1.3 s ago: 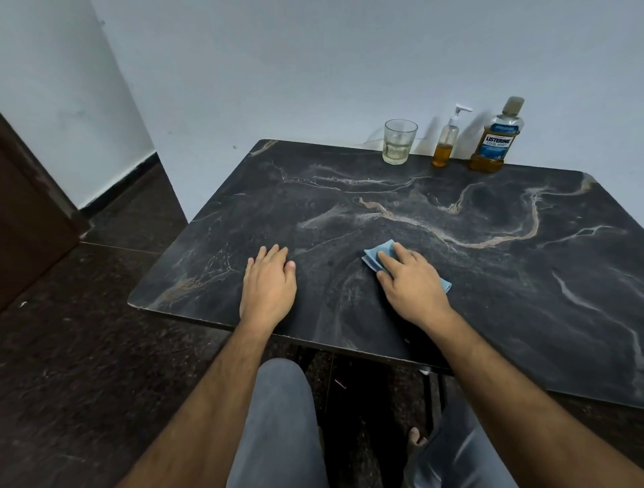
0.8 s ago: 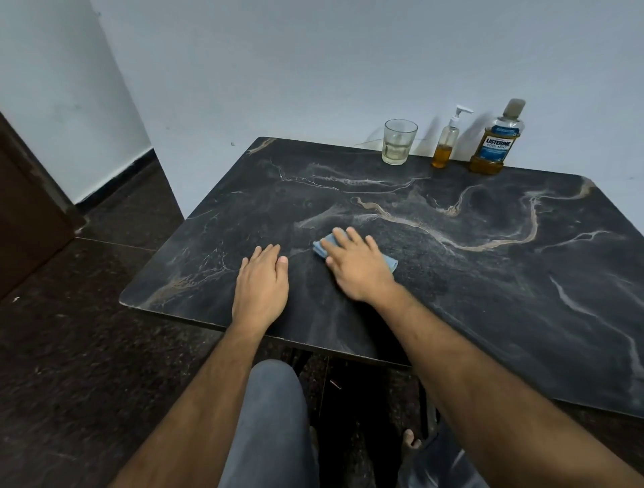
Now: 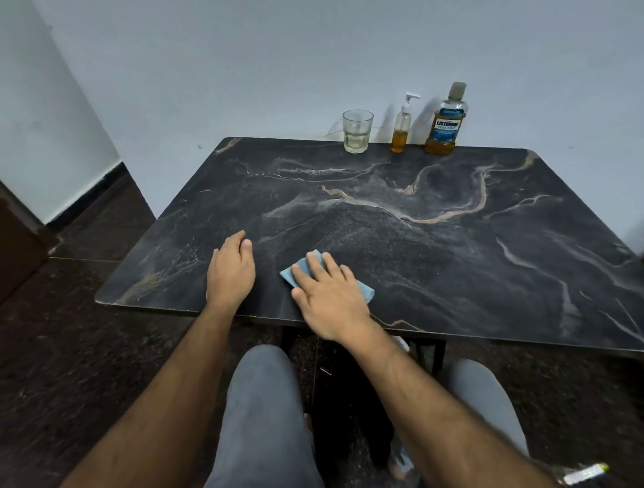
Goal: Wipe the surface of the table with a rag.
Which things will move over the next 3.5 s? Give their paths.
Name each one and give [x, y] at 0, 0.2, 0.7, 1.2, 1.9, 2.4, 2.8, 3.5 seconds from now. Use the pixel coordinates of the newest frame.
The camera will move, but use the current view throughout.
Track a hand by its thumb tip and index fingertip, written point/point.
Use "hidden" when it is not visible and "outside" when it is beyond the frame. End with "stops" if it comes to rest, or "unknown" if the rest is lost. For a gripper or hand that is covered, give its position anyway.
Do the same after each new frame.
folded light blue rag: [326, 280] [317, 293] [465, 258] [365, 213] [353, 310] [381, 247] [361, 209] [316, 144]
left hand: [244, 241]/[241, 232] [245, 241]/[242, 233] [259, 245]/[253, 235] [258, 242]/[251, 230] [257, 242]/[256, 234] [355, 221]/[361, 255] [337, 201]/[346, 195] [294, 150]/[288, 137]
right hand: [295, 287]/[294, 263] [290, 308]/[285, 281] [435, 250]/[438, 234] [338, 211]/[343, 199] [345, 341]/[318, 300] [407, 253]/[382, 238] [385, 225]/[408, 188] [334, 152]/[343, 141]

